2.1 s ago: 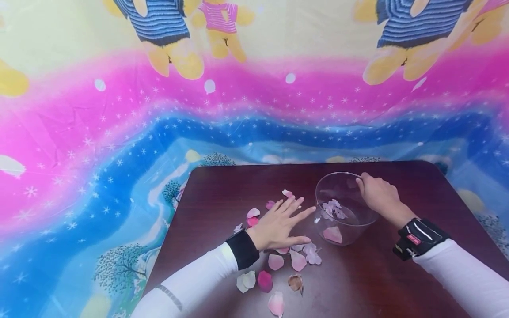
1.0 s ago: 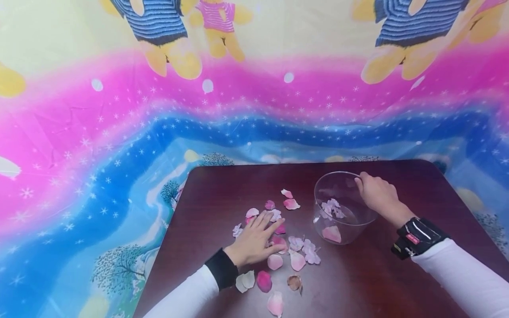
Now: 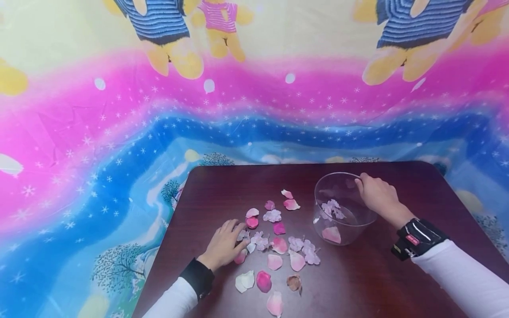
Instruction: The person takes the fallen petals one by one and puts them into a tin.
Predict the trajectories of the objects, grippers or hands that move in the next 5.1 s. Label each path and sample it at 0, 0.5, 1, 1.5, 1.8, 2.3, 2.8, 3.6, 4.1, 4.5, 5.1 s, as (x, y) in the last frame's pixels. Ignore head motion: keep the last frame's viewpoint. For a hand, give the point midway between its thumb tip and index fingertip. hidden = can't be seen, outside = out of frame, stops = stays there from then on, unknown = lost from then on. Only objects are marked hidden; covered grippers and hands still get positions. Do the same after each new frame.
pale lilac blossom: (243, 236) (243, 236) (243, 236) (240, 238) (240, 235) (245, 228) (255, 226) (279, 218) (299, 212) (314, 208) (331, 200)
left hand: (247, 234) (244, 235) (237, 234) (235, 237) (235, 233) (241, 224) (249, 223) (274, 217) (295, 207) (308, 203) (327, 193)

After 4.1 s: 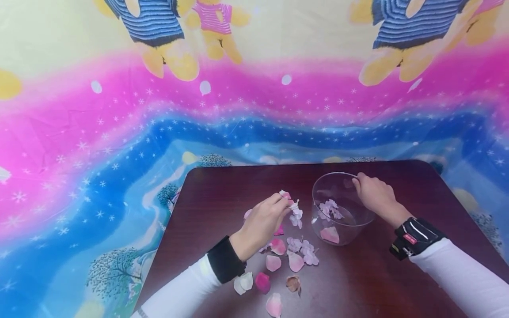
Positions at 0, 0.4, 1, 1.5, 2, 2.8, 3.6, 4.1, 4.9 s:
pale lilac blossom: (296, 216) (311, 211) (328, 203) (338, 198) (343, 225) stops
left hand: (292, 209) (305, 205) (324, 195) (332, 192) (355, 208) unknown

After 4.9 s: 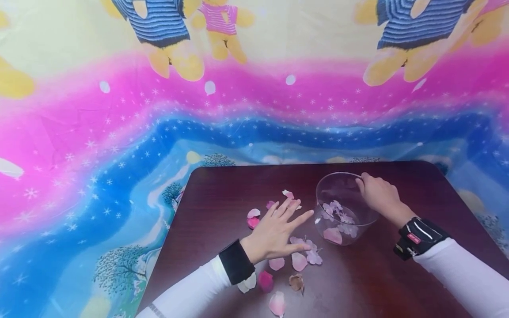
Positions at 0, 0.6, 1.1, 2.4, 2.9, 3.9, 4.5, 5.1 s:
light pink petal: hidden hidden (242, 258) (242, 258) (243, 256) (242, 250) (247, 237) (257, 229)
left hand: (312, 230) (290, 228) (262, 226) (244, 256) (241, 258) (239, 252) (245, 240) (256, 233)

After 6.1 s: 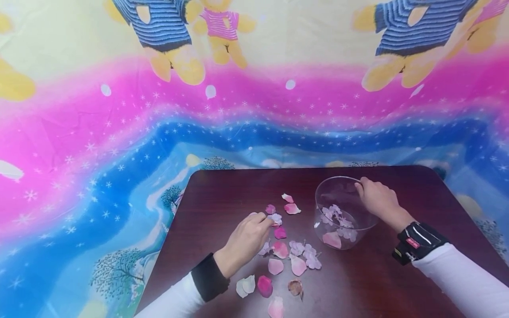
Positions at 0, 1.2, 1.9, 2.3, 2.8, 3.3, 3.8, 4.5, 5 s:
light pink petal: (275, 223) (313, 216) (338, 206) (347, 201) (342, 213) (338, 225) stops
left hand: (272, 227) (311, 219) (334, 208) (348, 206) unknown

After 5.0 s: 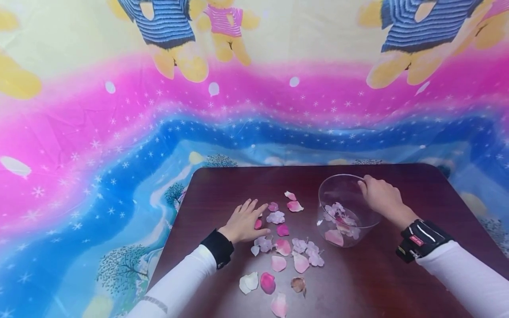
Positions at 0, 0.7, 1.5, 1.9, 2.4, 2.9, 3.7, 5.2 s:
deep pink petal: (258, 223) (258, 223) (256, 227) (255, 229) (255, 228) (258, 220) (266, 213) (310, 212)
left hand: (269, 218) (261, 224) (256, 229) (253, 232) (255, 230) (260, 221) (268, 214) (311, 213)

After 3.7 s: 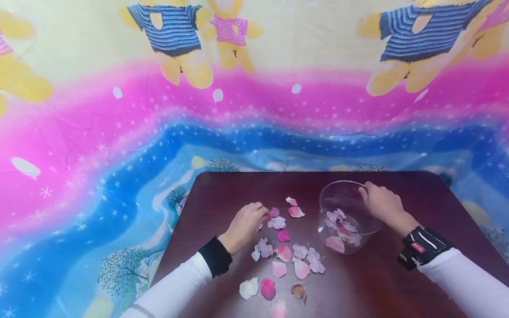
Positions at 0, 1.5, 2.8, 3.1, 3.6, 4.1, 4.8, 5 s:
deep pink petal: (268, 216) (311, 216) (340, 220) stops
left hand: (270, 217) (313, 216) (358, 217) unknown

